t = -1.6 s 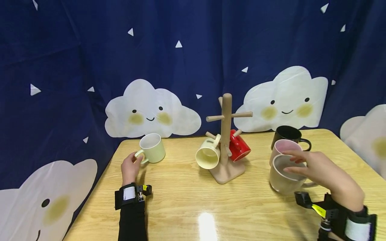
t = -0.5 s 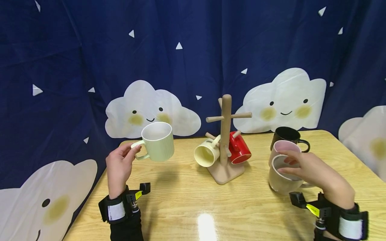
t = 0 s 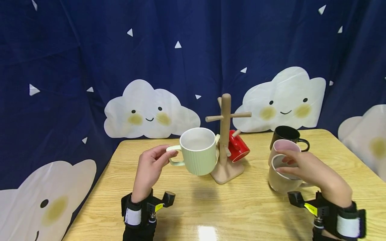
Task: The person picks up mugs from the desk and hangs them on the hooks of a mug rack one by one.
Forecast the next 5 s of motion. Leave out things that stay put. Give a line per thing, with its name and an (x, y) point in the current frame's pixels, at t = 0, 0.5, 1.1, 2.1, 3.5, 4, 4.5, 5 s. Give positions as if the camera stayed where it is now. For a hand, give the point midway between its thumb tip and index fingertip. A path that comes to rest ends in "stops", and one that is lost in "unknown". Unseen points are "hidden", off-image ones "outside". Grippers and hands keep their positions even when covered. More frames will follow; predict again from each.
pale green ribbed mug: (198, 151) (224, 161) (231, 173) (234, 173) (247, 161) (246, 162) (244, 164) (236, 167)
left hand: (177, 150) (202, 157) (211, 165) (210, 165) (188, 156) (193, 158) (194, 159) (196, 160)
right hand: (277, 162) (275, 163) (271, 158) (235, 156) (249, 150) (250, 151) (247, 155) (246, 161)

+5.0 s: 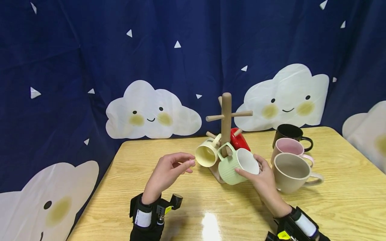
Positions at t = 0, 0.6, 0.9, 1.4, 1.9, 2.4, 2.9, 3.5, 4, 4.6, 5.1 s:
large beige mug: (291, 172) (291, 172) (291, 172) (291, 172) (291, 172) (290, 173) (287, 172) (279, 150) (225, 168) (221, 175) (218, 175)
left hand: (197, 160) (197, 162) (195, 161) (193, 161) (195, 162) (196, 163) (196, 163) (196, 163) (199, 159) (210, 156) (221, 165)
right hand: (248, 161) (251, 157) (267, 146) (280, 152) (316, 173) (311, 178) (308, 172) (305, 149) (251, 166) (244, 171) (241, 172)

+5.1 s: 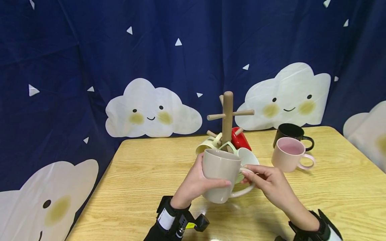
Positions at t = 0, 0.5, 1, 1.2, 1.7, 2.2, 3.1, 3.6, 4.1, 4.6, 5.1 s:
large beige mug: (220, 175) (215, 170) (201, 156) (197, 149) (198, 134) (208, 136) stops
left hand: (222, 165) (217, 159) (201, 149) (196, 142) (198, 128) (207, 130) (205, 136) (180, 144) (181, 162) (188, 171) (191, 173)
right hand: (243, 171) (263, 155) (293, 144) (292, 144) (288, 146) (287, 147) (282, 149) (286, 148) (278, 154) (274, 157) (240, 89)

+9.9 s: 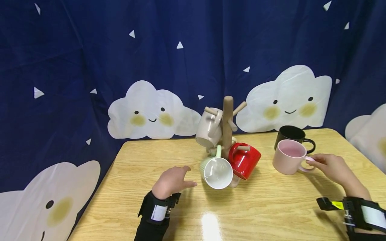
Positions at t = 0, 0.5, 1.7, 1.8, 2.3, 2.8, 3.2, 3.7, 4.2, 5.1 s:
pink mug: (289, 157) (299, 146) (238, 175) (236, 178) (229, 187) (227, 184) (228, 184) (226, 160) (226, 147) (220, 145)
left hand: (195, 177) (195, 176) (194, 175) (194, 175) (196, 151) (229, 171) (233, 173) (225, 152) (223, 137) (218, 137)
right hand: (307, 161) (323, 150) (265, 172) (262, 174) (253, 182) (249, 179) (250, 177) (288, 150) (286, 151) (281, 153)

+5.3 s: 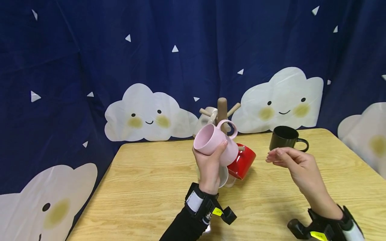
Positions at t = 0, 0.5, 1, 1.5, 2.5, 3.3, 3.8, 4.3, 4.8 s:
pale green ribbed mug: (223, 176) (223, 176) (223, 176) (223, 176) (223, 176) (223, 176) (223, 176) (199, 163) (202, 163)
pink mug: (216, 145) (224, 147) (223, 146) (223, 146) (223, 146) (223, 146) (223, 146) (214, 142) (216, 145)
wooden mug rack: (222, 114) (222, 114) (222, 114) (222, 114) (222, 114) (217, 115) (216, 116) (218, 124) (217, 125)
left hand: (214, 139) (210, 141) (189, 140) (163, 142) (188, 172) (189, 164) (192, 165) stops

